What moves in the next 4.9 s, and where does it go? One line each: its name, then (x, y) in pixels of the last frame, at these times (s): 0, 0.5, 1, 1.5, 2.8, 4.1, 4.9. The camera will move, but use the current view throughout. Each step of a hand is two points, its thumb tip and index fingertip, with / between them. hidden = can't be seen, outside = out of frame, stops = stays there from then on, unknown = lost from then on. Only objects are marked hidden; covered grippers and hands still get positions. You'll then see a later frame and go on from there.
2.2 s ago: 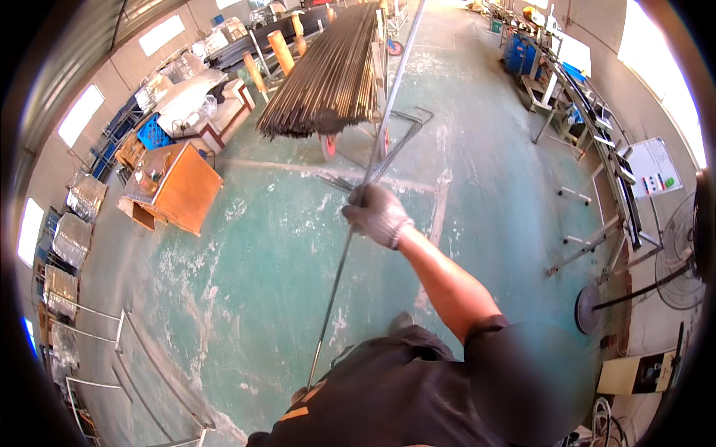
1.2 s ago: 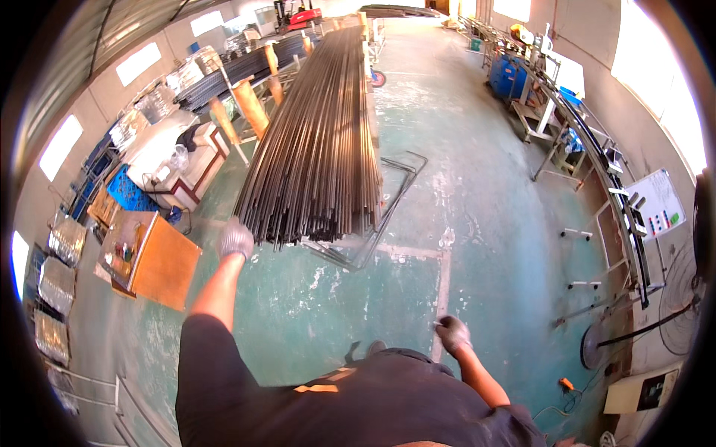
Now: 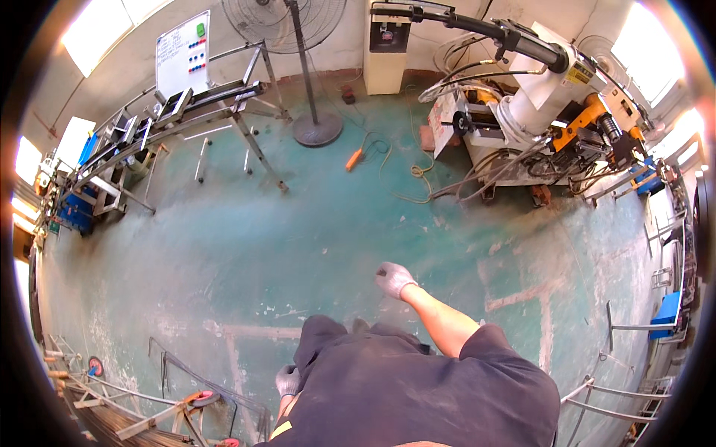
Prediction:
large black pedestal fan: (296, 31) (296, 31) (296, 31) (291, 12) (315, 34) (315, 18) (295, 35)
left hand: (295, 366)/(294, 367) (297, 230)/(297, 230) (266, 101)/(265, 100) (253, 89)/(250, 91) (264, 93)/(262, 95) stops
right hand: (377, 278)/(380, 273) (377, 135)/(382, 129) (349, 85)/(360, 70) (328, 20)/(352, 11) (309, 27)/(329, 17) outside outside

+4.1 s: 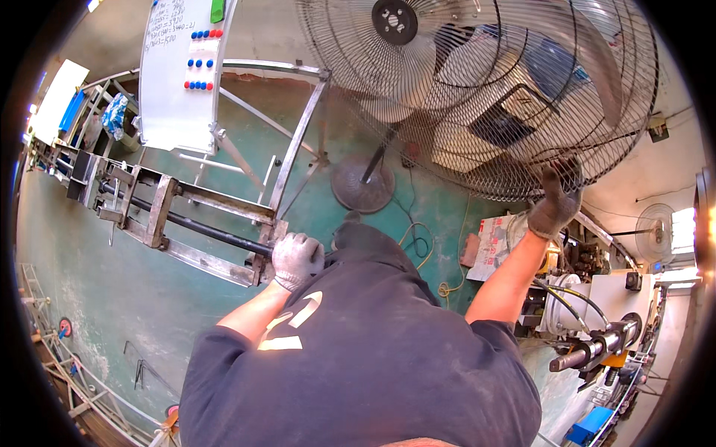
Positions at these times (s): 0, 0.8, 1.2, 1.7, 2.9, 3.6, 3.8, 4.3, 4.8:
large black pedestal fan: (447, 89) (394, 83) (381, 16) (351, 21) stops
black smartphone: hidden hidden hidden (596, 44) (523, 79) (504, 92) (511, 96) hidden hidden
left hand: (320, 248)/(314, 252) (315, 247)/(312, 252) (305, 253)/(299, 256) (396, 200)/(387, 200) (519, 59)/(520, 66) (507, 77)/(503, 86) (511, 87)/(509, 94) (528, 103)/(527, 108) (537, 104)/(537, 109)
right hand: (550, 169)/(568, 155) (453, 46)/(487, 58) (429, 80)/(481, 67) (591, 54)/(602, 57) (533, 96)/(530, 99) (552, 148)/(549, 149) (566, 152)/(566, 154) (567, 145)/(570, 152) (570, 150)/(571, 157)

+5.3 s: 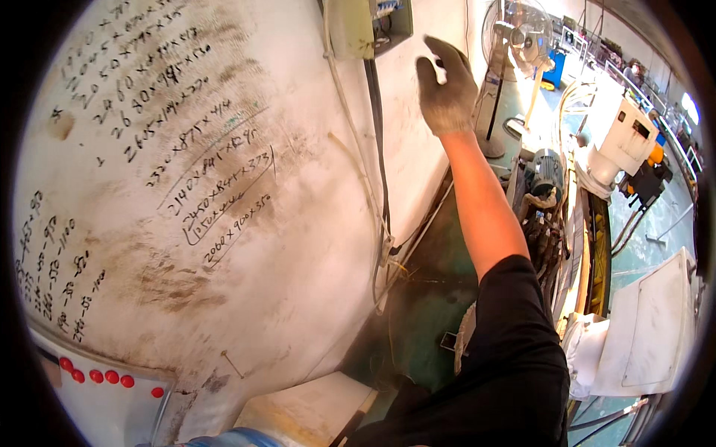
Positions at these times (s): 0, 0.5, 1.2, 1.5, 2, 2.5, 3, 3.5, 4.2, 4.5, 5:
left hand: (303, 405)/(310, 405) outside outside outside unknown
right hand: (425, 58)/(430, 39) (418, 43)/(415, 25) (392, 389)/(389, 377) (359, 444)/(355, 438) outside outside outside unknown

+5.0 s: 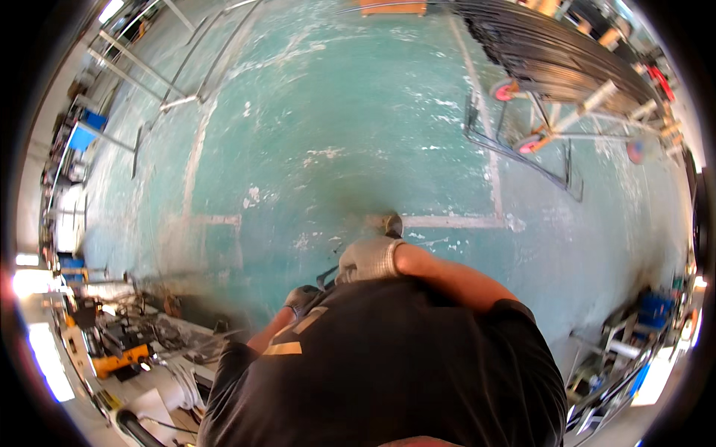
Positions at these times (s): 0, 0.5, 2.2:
black smartphone: (328, 277) hidden (284, 176)
left hand: (320, 293)/(318, 292) (331, 207)/(333, 211) (274, 194)/(279, 194)
right hand: (346, 277)/(347, 276) (336, 207)/(339, 207) outside

